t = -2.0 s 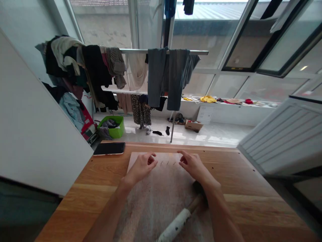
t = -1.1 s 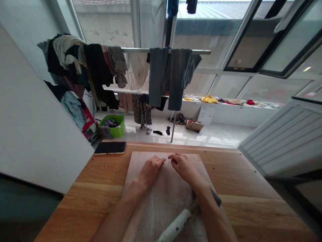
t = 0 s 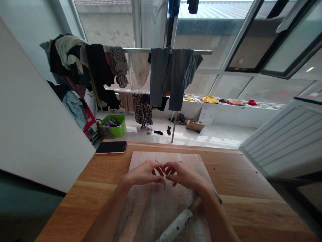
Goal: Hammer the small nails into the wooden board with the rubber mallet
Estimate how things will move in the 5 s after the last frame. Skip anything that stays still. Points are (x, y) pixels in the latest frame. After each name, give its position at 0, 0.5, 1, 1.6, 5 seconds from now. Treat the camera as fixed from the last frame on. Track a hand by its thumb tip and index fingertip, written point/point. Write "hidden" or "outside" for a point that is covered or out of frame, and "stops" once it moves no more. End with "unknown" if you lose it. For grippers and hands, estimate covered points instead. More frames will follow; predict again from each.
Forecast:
black rubber mallet with white handle: (189, 212) (189, 212) (189, 212) (189, 212) (211, 237)
left hand: (163, 179)/(165, 176) (156, 164)/(161, 164) (153, 171)/(156, 170) (157, 182)/(157, 181) (176, 192)/(174, 187)
right hand: (168, 177)/(162, 174) (175, 167)/(171, 160) (175, 166)/(170, 157) (176, 165)/(172, 156) (202, 230)/(201, 231)

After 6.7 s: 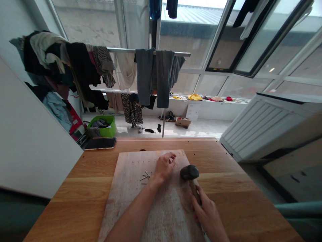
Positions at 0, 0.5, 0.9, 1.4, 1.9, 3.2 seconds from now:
black rubber mallet with white handle: (194, 189) (194, 189) (194, 183) (187, 172) (187, 171) (189, 177)
left hand: (174, 160)/(177, 158) (174, 161)/(177, 159) (175, 161)/(177, 158) (174, 161)/(177, 156) (173, 161)/(177, 156) (154, 178)/(155, 180)
right hand: (191, 193)/(190, 186) (191, 192)/(189, 186) (190, 184)/(188, 187) (183, 169)/(181, 173) (183, 169)/(181, 171) (187, 176)/(184, 180)

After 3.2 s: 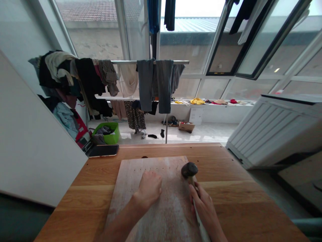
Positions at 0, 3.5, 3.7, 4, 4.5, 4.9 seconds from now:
black rubber mallet with white handle: (193, 186) (189, 192) (184, 187) (171, 179) (178, 189) (179, 191)
left hand: (156, 186)/(157, 188) (162, 170)/(164, 169) (163, 169)/(165, 165) (162, 170)/(166, 164) (161, 173)/(162, 168) (144, 187)/(146, 186)
right hand: (190, 185)/(188, 189) (189, 200)/(189, 193) (181, 189)/(180, 183) (169, 181)/(168, 176) (177, 194)/(176, 188) (179, 199)/(179, 192)

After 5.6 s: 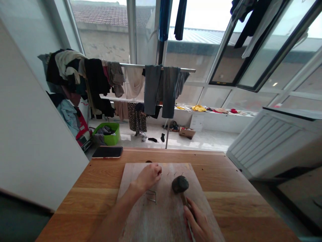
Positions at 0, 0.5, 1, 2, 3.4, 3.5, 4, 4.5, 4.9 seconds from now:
black rubber mallet with white handle: (184, 200) (183, 199) (174, 185) (178, 198) (178, 198) (178, 197) (174, 189) (164, 185) (164, 186)
small metal nail: hidden hidden hidden (153, 191) (153, 174) stops
left hand: (158, 175)/(161, 178) (161, 175)/(163, 175) (161, 175)/(163, 176) (149, 195)/(149, 191) (151, 176)/(153, 178) (153, 175)/(155, 177) (154, 175)/(156, 176) (153, 176)/(153, 177) (153, 176)/(154, 178)
right hand: (185, 207)/(183, 201) (185, 206)/(182, 200) (172, 187)/(169, 183) (178, 204)/(175, 198) (178, 204)/(175, 197) (178, 204)/(176, 197) (173, 193)/(170, 188) (162, 187)/(160, 183) (162, 188)/(160, 184)

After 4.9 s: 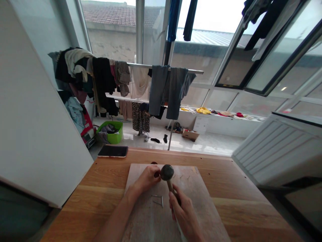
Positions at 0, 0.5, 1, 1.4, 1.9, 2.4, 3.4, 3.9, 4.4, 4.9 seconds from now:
black rubber mallet with white handle: (171, 189) (179, 201) (178, 200) (178, 201) (178, 200) (169, 188) (177, 201) (178, 200) (179, 201) (181, 201)
small metal nail: (157, 196) (159, 197) (152, 174) (155, 174) stops
small metal nail: (162, 201) (162, 201) (162, 201) (162, 201) (162, 201) (162, 201) hidden hidden hidden (150, 171)
left hand: (159, 178)/(159, 180) (153, 200)/(155, 196) (149, 178)/(152, 179) (153, 177)/(154, 180) (156, 177)/(156, 178) (155, 177)/(156, 178) (160, 201)/(160, 195) (160, 204)/(162, 203) (167, 204)/(166, 205) (149, 173)/(152, 172)
right hand: (170, 191)/(167, 186) (180, 208)/(178, 201) (180, 207)/(176, 200) (180, 206)/(175, 200) (179, 206)/(176, 200) (168, 191)/(164, 186) (178, 207)/(175, 201) (178, 207)/(176, 201) unknown

